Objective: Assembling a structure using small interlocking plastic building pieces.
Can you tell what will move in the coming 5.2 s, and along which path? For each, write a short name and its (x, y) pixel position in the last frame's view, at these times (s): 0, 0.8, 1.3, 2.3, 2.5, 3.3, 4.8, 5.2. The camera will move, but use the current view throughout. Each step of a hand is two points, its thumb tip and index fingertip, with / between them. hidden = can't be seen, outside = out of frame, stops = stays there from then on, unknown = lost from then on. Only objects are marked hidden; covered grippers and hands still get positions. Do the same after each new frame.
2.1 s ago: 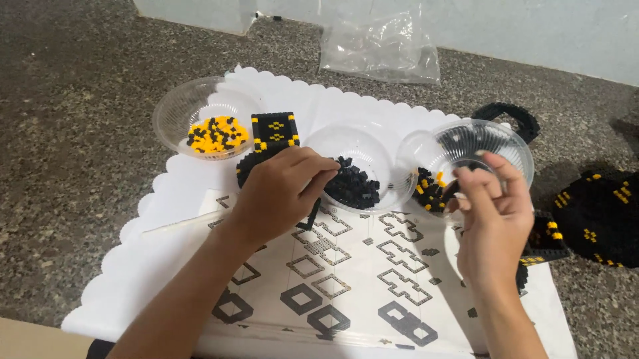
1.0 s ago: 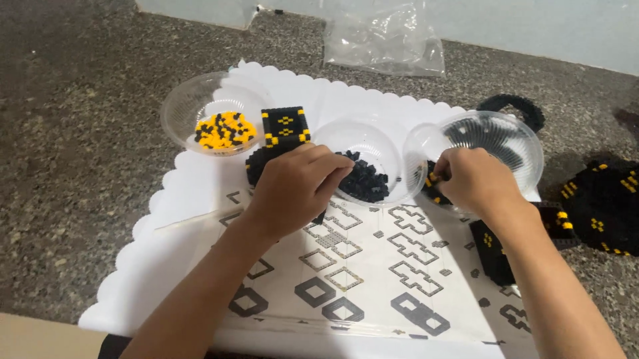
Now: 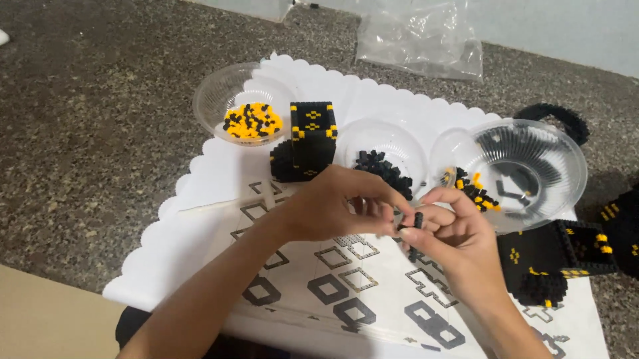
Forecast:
black brick strip: (415, 236) (423, 220) (423, 212) (412, 215) (409, 213) (409, 215) (401, 215) (401, 216)
small black brick: (401, 227) (383, 160) (379, 160) (370, 158) (372, 158) hidden hidden hidden
left hand: (395, 229)/(408, 218) (376, 166)/(383, 161) (379, 171)/(387, 161) (362, 161)/(369, 150) (364, 161)/(369, 150) (374, 173)/(379, 162) (392, 201)/(395, 187) (395, 202)/(397, 189)
right hand: (406, 234)/(420, 207) (415, 223)/(432, 196) (424, 211)/(425, 188) (419, 212)/(416, 190) (423, 210)/(418, 187) (418, 212)/(418, 189) (407, 226)/(410, 198) (408, 226)/(413, 200)

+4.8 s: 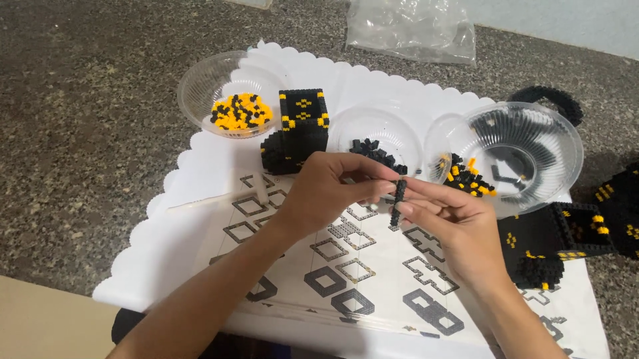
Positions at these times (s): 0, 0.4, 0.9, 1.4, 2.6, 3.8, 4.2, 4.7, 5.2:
black brick strip: (397, 203) (398, 205) (396, 206) (396, 206) (396, 211) (398, 217) (399, 224) (366, 250) (369, 246)
left hand: (388, 189)/(390, 175) (390, 190)/(392, 176) (391, 193)/(392, 179) (389, 193)/(392, 183) (389, 199)/(392, 191) (394, 196)/(400, 189) (399, 204)/(402, 202) (239, 197)/(247, 190) (205, 199)/(215, 193)
right hand: (404, 214)/(406, 186) (404, 215)/(409, 187) (403, 214)/(407, 188) (404, 216)/(406, 189) (403, 219)/(405, 190) (406, 224)/(405, 191) (405, 229)/(403, 190) (370, 252)/(361, 229) (368, 271)/(363, 233)

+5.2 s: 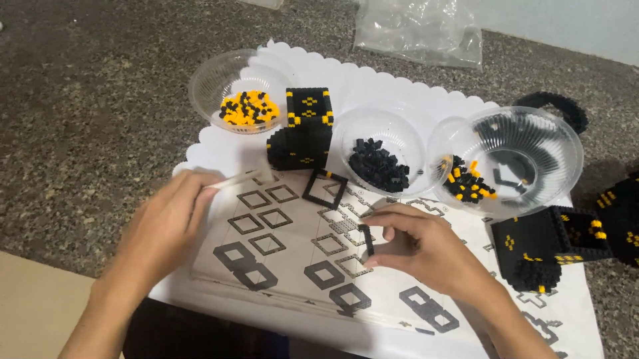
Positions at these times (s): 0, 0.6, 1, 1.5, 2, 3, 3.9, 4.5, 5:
black brick strip: (367, 241) (370, 248) (372, 251) (368, 247) (368, 246) (368, 247) (372, 248) (379, 249) (377, 253)
small white plastic hammer: (232, 182) (357, 234) (355, 240) (355, 225) (355, 231) (348, 231) (358, 235) (363, 240) (366, 254)
left hand: (212, 190)/(221, 185) (323, 245)/(343, 224) (313, 256)/(347, 228) (314, 224)/(340, 218) (320, 221)/(337, 220) (320, 224)/(333, 230) (326, 226)/(342, 220) (323, 239)/(340, 235) (332, 254)/(345, 243)
right hand: (366, 265)/(363, 229) (369, 270)/(364, 202) (369, 272)/(365, 203) (365, 274)/(368, 200) (368, 274)/(373, 203) (368, 272)/(373, 202) (377, 285)/(378, 203) (376, 276)/(368, 202) (376, 272)/(367, 201)

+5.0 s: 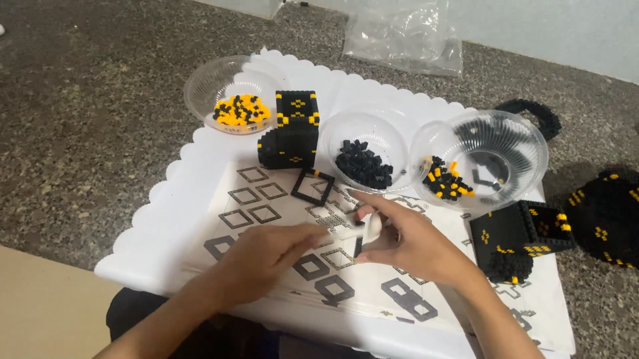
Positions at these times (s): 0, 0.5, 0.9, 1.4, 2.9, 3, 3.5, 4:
small white plastic hammer: (341, 234) (339, 224) (344, 233) (338, 243) (338, 224) (340, 220) (343, 218) (228, 193)
left hand: (314, 242)/(328, 233) (319, 236)/(321, 230) (321, 248)/(323, 238) (310, 261)/(320, 240) (320, 240)/(325, 225) (320, 232)/(330, 217) (314, 233)/(325, 217) (211, 209)/(217, 193)
right hand: (358, 261)/(350, 196) (358, 261)/(352, 193) (358, 259)/(353, 196) (357, 260)/(350, 200) (359, 261)/(353, 195) (357, 260)/(358, 220) (357, 260)/(352, 199) (361, 259)/(351, 205)

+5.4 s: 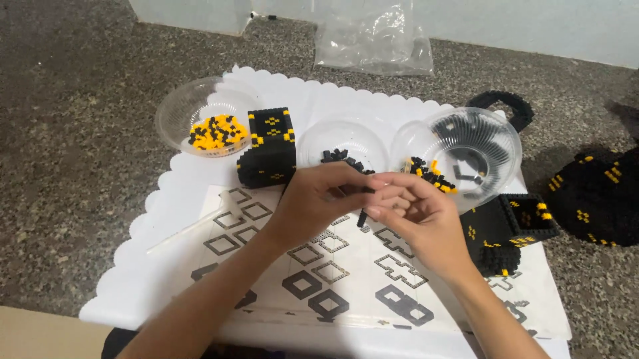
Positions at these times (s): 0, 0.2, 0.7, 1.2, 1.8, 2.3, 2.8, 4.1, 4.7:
black brick strip: (363, 212) (378, 202) (393, 193) (400, 189) (424, 177) (417, 176) (414, 177) (394, 187) (378, 196)
left hand: (372, 198)/(376, 185) (331, 173)/(338, 163) (137, 119)/(154, 122) (182, 124)/(188, 126) (350, 150)/(356, 156) (334, 160)/(344, 164) (336, 168)/(352, 165) (352, 155)/(355, 153) (338, 168)/(346, 157)
right hand: (371, 216)/(373, 181) (382, 210)/(381, 177) (401, 198)/(395, 173) (406, 191)/(401, 170) (427, 175)/(420, 159) (419, 174)/(414, 162) (415, 176)/(411, 165) (395, 185)/(391, 175) (380, 194)/(372, 183)

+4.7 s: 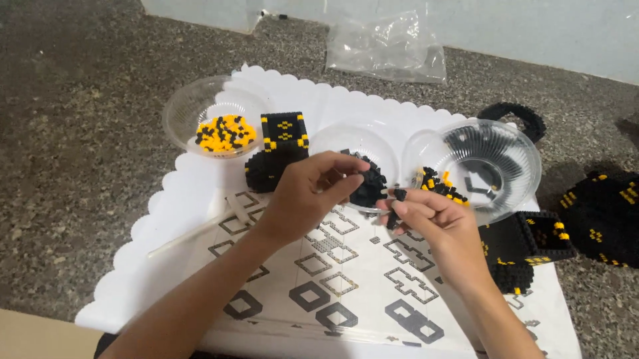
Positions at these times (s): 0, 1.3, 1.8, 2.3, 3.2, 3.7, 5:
black brick strip: (395, 209) (384, 227) (387, 225) (387, 225) (381, 224) stops
small black brick: hidden hidden hidden (358, 191) (349, 182) hidden (372, 206)
left hand: (357, 180)/(365, 168) (346, 166)/(354, 161) (359, 187)/(364, 182) (364, 197)/(369, 190) (353, 186)/(361, 180) (350, 188)/(359, 183) (366, 206)/(372, 201)
right hand: (398, 208)/(389, 196) (383, 215)/(384, 203) (392, 213)/(390, 194) (397, 217)/(394, 196) (387, 227)/(391, 194) stops

